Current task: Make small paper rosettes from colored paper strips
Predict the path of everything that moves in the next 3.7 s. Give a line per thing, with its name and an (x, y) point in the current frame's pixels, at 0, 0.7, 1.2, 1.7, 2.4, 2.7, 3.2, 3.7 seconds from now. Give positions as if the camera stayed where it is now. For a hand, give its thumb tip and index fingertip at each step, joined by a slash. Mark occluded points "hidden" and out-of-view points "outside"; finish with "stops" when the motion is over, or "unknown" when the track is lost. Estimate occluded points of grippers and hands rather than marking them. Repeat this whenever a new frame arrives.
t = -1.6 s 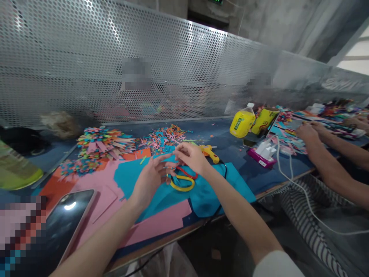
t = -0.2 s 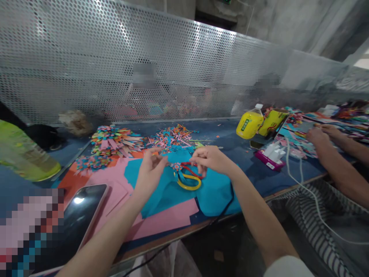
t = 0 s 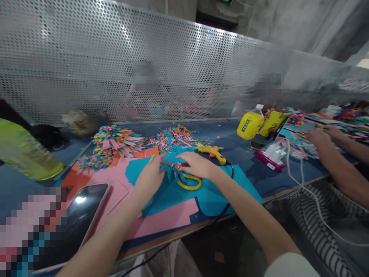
small pink and blue paper rosette: (178, 166) (179, 159) (188, 151) (201, 143) (204, 140) (205, 139) (208, 137) (212, 134)
left hand: (166, 168)/(166, 156) (152, 194)/(171, 175) (160, 216)/(173, 196) (181, 204)/(187, 183) (191, 170)/(194, 149) (195, 168)/(193, 150) (207, 178)/(210, 170) (206, 191)/(210, 188)
right hand: (180, 169)/(176, 160) (180, 167)/(177, 152) (190, 158)/(184, 145) (205, 144)/(197, 136) (209, 141)/(202, 134) (211, 141)/(204, 133) (212, 139)/(206, 132) (217, 135)/(212, 129)

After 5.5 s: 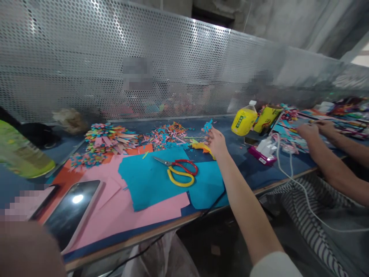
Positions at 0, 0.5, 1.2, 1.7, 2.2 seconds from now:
small pink and blue paper rosette: (208, 127) (197, 129) (172, 166) (168, 167) (173, 168)
right hand: (209, 125)/(207, 130) (199, 132)/(200, 133) (174, 168)/(168, 158) (164, 180)/(153, 180) (173, 174)/(169, 165)

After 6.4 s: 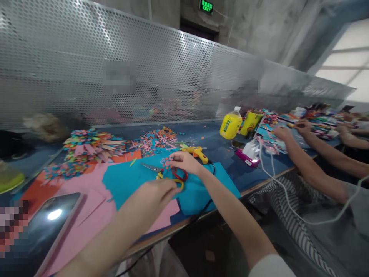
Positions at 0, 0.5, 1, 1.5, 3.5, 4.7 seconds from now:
small pink and blue paper rosette: (167, 163) (166, 163) (166, 161) (166, 161) (162, 159) (163, 153)
left hand: (179, 188)/(179, 195) (216, 274)/(205, 272) (217, 265)/(212, 260) (165, 165)/(157, 157) (158, 162)/(158, 165) (154, 162)/(157, 158)
right hand: (167, 163)/(168, 161) (166, 165)/(169, 163) (167, 163)/(169, 163) (167, 164)/(168, 160) (135, 269)/(133, 276) (161, 156)/(165, 158)

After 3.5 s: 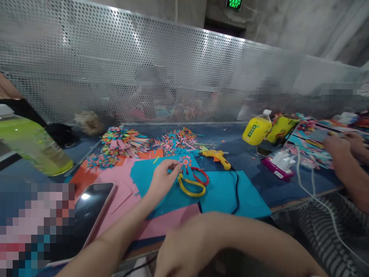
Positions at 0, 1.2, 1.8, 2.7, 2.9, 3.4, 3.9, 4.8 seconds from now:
small pink and blue paper rosette: (186, 162) (187, 156) (190, 155) (193, 153) (191, 155) (189, 159) (177, 175) (170, 184)
left hand: (182, 164)/(181, 167) (178, 163)/(180, 160) (178, 170)/(181, 164) (211, 222)/(222, 201) (206, 221)/(217, 193) (162, 159)/(158, 144) (163, 169)/(165, 156) (160, 163)/(165, 149)
right hand: (164, 273)/outside (186, 159)/(189, 160) (188, 159)/(191, 161) (191, 158)/(193, 159) (191, 160)/(192, 161) (191, 164)/(190, 160) (183, 181)/(181, 175) (171, 172)/(165, 172)

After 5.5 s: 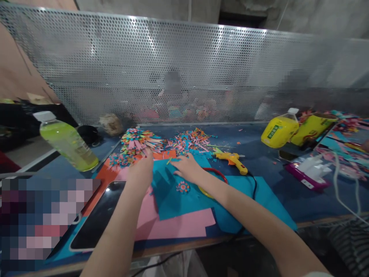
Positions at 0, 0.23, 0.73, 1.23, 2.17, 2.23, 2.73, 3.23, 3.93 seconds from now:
left hand: (150, 166)/(152, 152) (150, 168)/(153, 155) (152, 169)/(155, 162) (152, 170)/(155, 165) (155, 177)/(158, 174) (156, 177)/(159, 174) unknown
right hand: (175, 174)/(171, 165) (175, 171)/(170, 173) (174, 168)/(166, 168) (174, 173)/(170, 175) unknown

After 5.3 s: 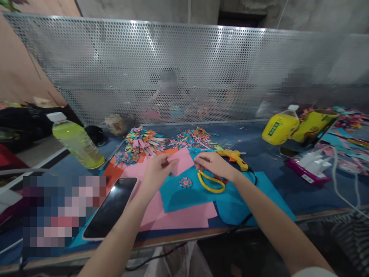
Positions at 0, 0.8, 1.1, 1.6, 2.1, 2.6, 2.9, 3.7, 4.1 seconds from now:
scissors with yellow and red handles: (210, 178) (208, 174) (210, 172) (212, 163) (210, 167) (208, 167) (209, 167) (206, 168) (205, 168)
small pink paper square: (180, 162) (170, 153) (169, 151) (166, 151) (167, 151) (169, 152) (170, 152) (176, 157) (180, 159)
left hand: (178, 160)/(177, 161) (170, 156)/(168, 153) (167, 154)/(167, 151) (164, 152)/(163, 151) (166, 153)/(166, 152) (168, 154)/(167, 154) (168, 154)/(168, 154) (176, 159)/(174, 160) (179, 161)/(176, 165)
right hand: (196, 162)/(197, 166) (215, 181)/(209, 170) (214, 177)/(212, 171) (203, 166)/(205, 158) (200, 173)/(201, 165) (200, 172)/(203, 167) (199, 172)/(204, 166) (199, 174)/(203, 165) (198, 174)/(202, 165)

